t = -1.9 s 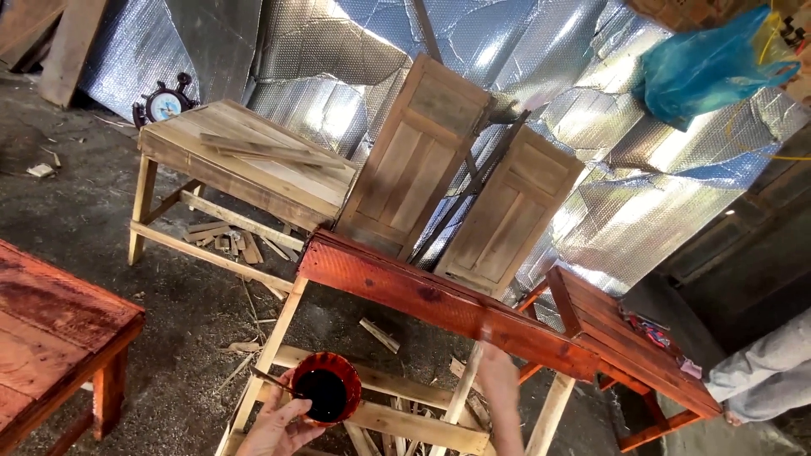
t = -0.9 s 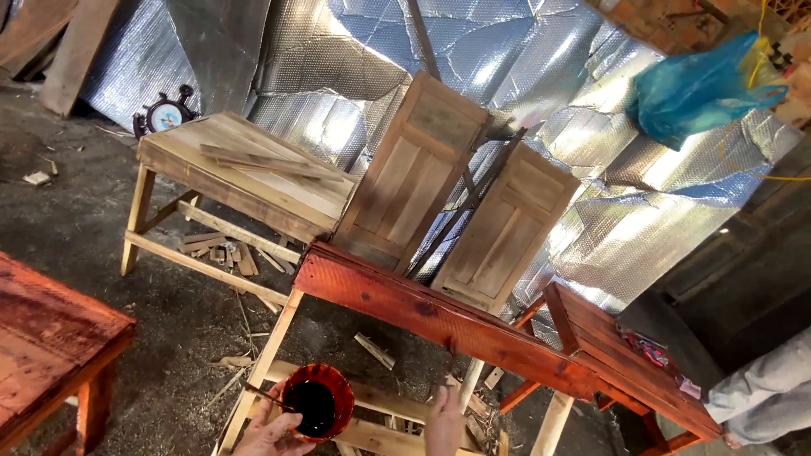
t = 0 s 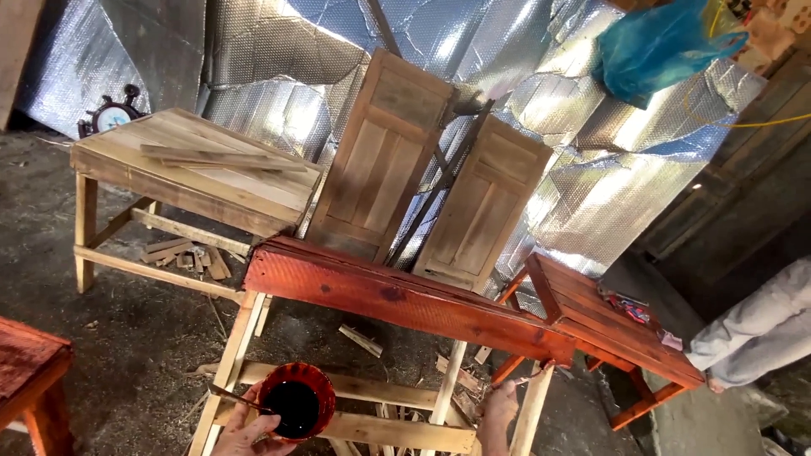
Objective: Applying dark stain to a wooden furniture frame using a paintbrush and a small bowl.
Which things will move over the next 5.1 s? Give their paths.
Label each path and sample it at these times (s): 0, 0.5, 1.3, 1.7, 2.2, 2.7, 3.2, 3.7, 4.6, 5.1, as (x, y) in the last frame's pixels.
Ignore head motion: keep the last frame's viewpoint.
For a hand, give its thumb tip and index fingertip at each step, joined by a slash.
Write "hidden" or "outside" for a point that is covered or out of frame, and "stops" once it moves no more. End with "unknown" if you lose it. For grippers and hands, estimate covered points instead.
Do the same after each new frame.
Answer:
small red-orange bowl of stain: (295, 400) (298, 401) (290, 402) (277, 396) (256, 400) (231, 405) (192, 404) outside outside outside
thin paintbrush: (532, 375) (555, 377) (367, 327) (417, 324) (411, 335) (383, 330) (273, 298) (439, 324) (361, 316) (399, 317)
metal stirring spoon: (237, 398) (239, 399) (232, 403) (219, 399) (194, 409) (159, 419) (101, 427) outside outside outside
left hand: (278, 414)/(262, 387) (282, 418)/(267, 389) (267, 416)/(253, 393) (250, 413)/(232, 389) (223, 419)/(206, 396) (198, 429)/(177, 403) (144, 437)/(122, 408) outside outside outside
right hand: (508, 384)/(491, 389) (541, 385)/(522, 393) (371, 358)/(376, 357) (414, 336)/(397, 356) (396, 353)/(387, 360) (370, 346)/(361, 360) (281, 326)/(283, 339) (431, 346)/(429, 355) (359, 341)/(359, 348) (390, 333)/(388, 346)

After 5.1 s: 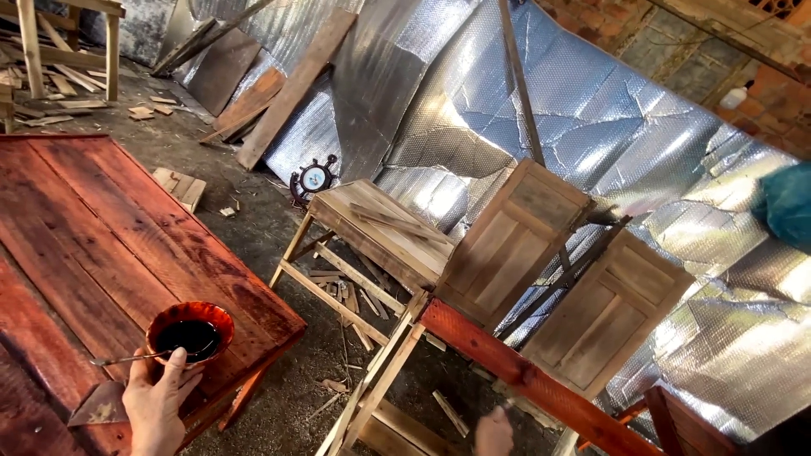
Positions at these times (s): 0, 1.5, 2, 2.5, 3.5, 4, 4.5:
thin paintbrush: (513, 398) (534, 424) outside outside outside outside outside
partly stained wooden furniture frame: (520, 395) (520, 395) (515, 398) (517, 401) (512, 402) (518, 407) (507, 430)
left hand: (177, 349)/(161, 347) (381, 408)/(352, 373) (368, 402)/(365, 385) (380, 390)/(369, 390) (375, 396)/(367, 392) (386, 401)/(362, 366) (357, 438)/(353, 401)
right hand: (503, 411)/(496, 423) (521, 439)/(512, 445) outside outside outside unknown

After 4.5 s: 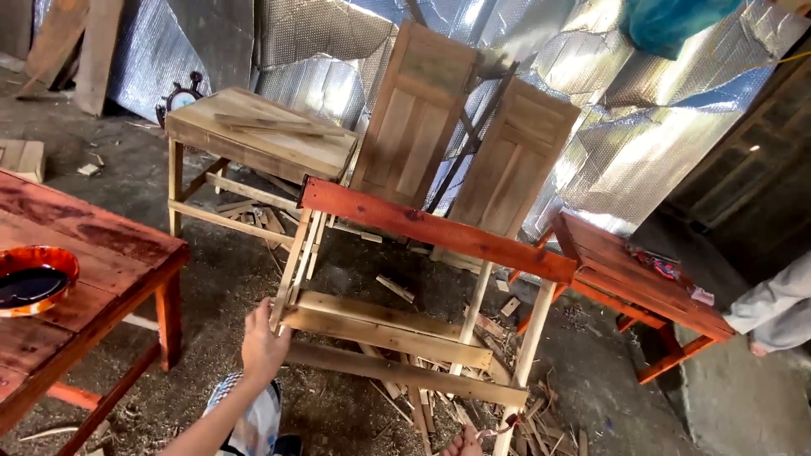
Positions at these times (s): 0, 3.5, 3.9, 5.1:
thin paintbrush: (494, 431) outside outside outside
dark brown sandpaper piece: hidden outside outside (358, 417)
left hand: (287, 324)/(271, 296) outside outside (350, 427)/(356, 389)

